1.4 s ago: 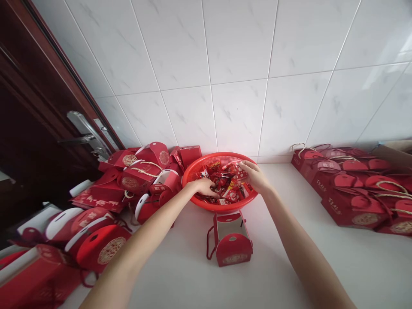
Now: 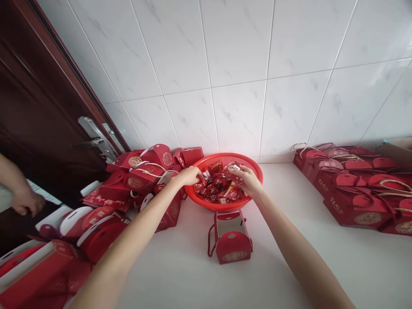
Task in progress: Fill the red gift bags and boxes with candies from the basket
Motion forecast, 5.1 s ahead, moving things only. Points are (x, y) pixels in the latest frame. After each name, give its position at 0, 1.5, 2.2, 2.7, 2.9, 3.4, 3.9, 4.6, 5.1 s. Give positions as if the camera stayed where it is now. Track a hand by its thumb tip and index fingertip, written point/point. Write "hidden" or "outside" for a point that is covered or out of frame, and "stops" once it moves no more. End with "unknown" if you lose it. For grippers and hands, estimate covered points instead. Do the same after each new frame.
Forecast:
dark red snack packet with white label: (234, 172) (227, 172) (240, 169) (248, 203) (249, 221) (244, 217) (239, 205) (237, 224) (227, 225)
red and gold wrapped candies: (201, 183) (208, 175) (213, 178) (227, 218) (227, 229) hidden hidden hidden hidden
left hand: (195, 180)/(202, 179) (211, 168)/(210, 169) (212, 176)/(207, 192) (223, 211)/(224, 222) (225, 218)/(225, 228) (210, 226)/(209, 240) (228, 251)/(226, 221) (224, 256)/(227, 218) (223, 256)/(226, 228)
right hand: (227, 170)/(232, 169) (225, 174)/(223, 171) (232, 178)/(233, 176) (241, 222)/(239, 213) (245, 240)/(241, 229) (238, 235)/(247, 226) (233, 220)/(238, 212) (235, 241)/(229, 223) (219, 242)/(218, 235)

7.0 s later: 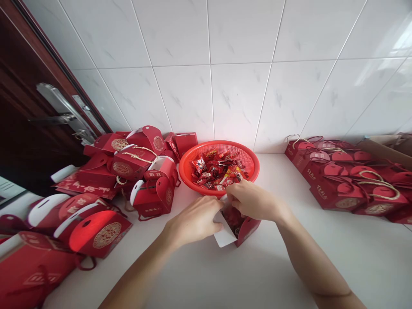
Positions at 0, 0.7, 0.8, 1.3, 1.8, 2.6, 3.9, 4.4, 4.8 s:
red gift box with red cord handles: (242, 224) (243, 222) (244, 221) (242, 227) (233, 237) (232, 238) (244, 229) (241, 229) (250, 227)
right hand: (238, 200)/(236, 206) (257, 201)/(245, 198) (257, 204)/(245, 200) (249, 218)/(248, 219) (249, 234)/(243, 236) (246, 232)/(243, 214) (250, 216)/(244, 211) (264, 199)/(267, 201) (277, 189)/(275, 184)

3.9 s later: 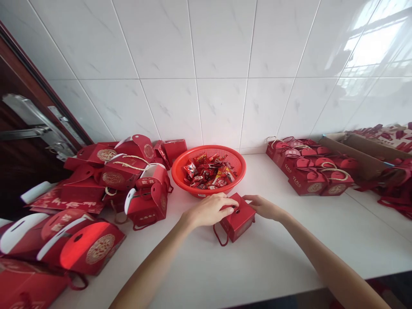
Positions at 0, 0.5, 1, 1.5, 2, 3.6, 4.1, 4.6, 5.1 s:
red gift box with red cord handles: (238, 218) (235, 217) (242, 212) (242, 214) (265, 206) hidden hidden hidden hidden
red gift box with white lining: (146, 205) (146, 205) (146, 205) (146, 205) (146, 205) (146, 205) (146, 206) (174, 215) (206, 226)
left hand: (233, 209)/(239, 207) (219, 226)/(233, 193) (223, 207)/(228, 194) (243, 205)/(242, 176) (245, 214)/(245, 184) (204, 184)/(206, 182) (153, 181)/(157, 177) unknown
right hand: (242, 208)/(236, 206) (252, 190)/(254, 193) (260, 179)/(259, 176) (239, 193)/(237, 181) (279, 183)/(277, 179) unknown

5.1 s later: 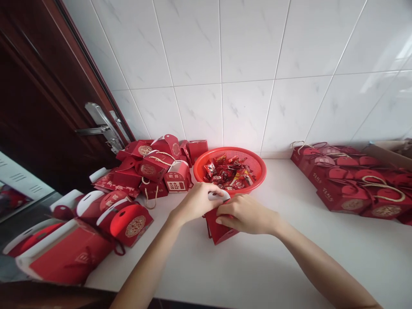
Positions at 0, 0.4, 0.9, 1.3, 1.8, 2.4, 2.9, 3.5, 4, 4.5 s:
red gift box with white lining: (222, 223) (231, 226) (241, 227) (239, 226) (241, 221) stops
dark red snack packet with white label: hidden hidden hidden hidden hidden (212, 167) (227, 162) (248, 159) (252, 159) (253, 159)
left hand: (224, 201)/(227, 197) (233, 202)/(235, 197) (221, 221)/(236, 199) (224, 223)/(232, 198) (223, 210)/(229, 197) (218, 183)/(219, 179) (230, 167)/(231, 157) (227, 169)/(231, 169) (228, 181)/(227, 172) (232, 177)/(227, 178)
right hand: (219, 220)/(229, 226) (242, 216)/(249, 223) (262, 212)/(260, 208) (253, 208)/(257, 205) (251, 193)/(251, 190) (249, 176)/(247, 178) (235, 160)/(235, 164) (249, 156)/(252, 160) stops

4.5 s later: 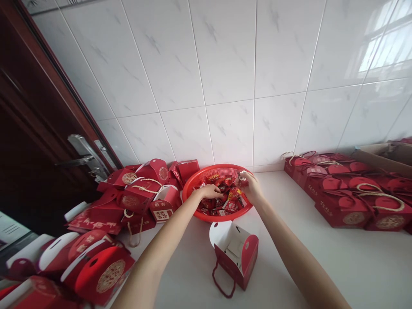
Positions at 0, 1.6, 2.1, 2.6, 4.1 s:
orange-red pastry packet: hidden (225, 178) (228, 174) (229, 171) (229, 174)
left hand: (225, 198)/(220, 199) (227, 165)/(220, 175) unknown
right hand: (239, 173)/(242, 177) (229, 181)/(234, 178) (232, 178)/(235, 176) (235, 175)/(238, 174) (236, 175)/(240, 174)

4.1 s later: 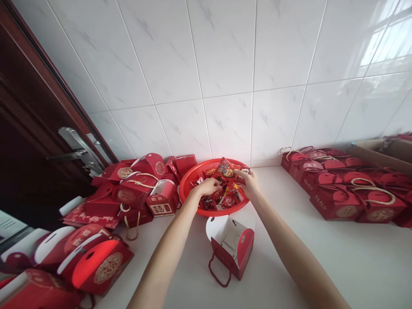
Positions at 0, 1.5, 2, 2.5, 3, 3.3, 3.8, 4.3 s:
dark red snack packet with white label: (244, 172) (243, 172) (243, 172) (245, 172) (251, 165) (244, 170) stops
orange-red pastry packet: (226, 169) (226, 170) (225, 171) (228, 167) (228, 160) (219, 163) (215, 166) (219, 170)
small red and white candy packet: hidden hidden (219, 194) (217, 180) (210, 177) (212, 178) (216, 181) (221, 186)
left hand: (221, 190)/(218, 194) (220, 206)/(218, 207) (221, 203)/(220, 202) (224, 183)/(222, 184) (208, 184)/(209, 178) (207, 186)/(212, 180) (210, 193)/(213, 177) (213, 186)/(214, 176)
right hand: (233, 170)/(237, 169) (233, 170)/(235, 169) (232, 170)/(235, 170) (236, 167)/(238, 167) (241, 159)/(244, 160) (232, 165)/(234, 165) (224, 170)/(230, 170) (224, 171)/(231, 171)

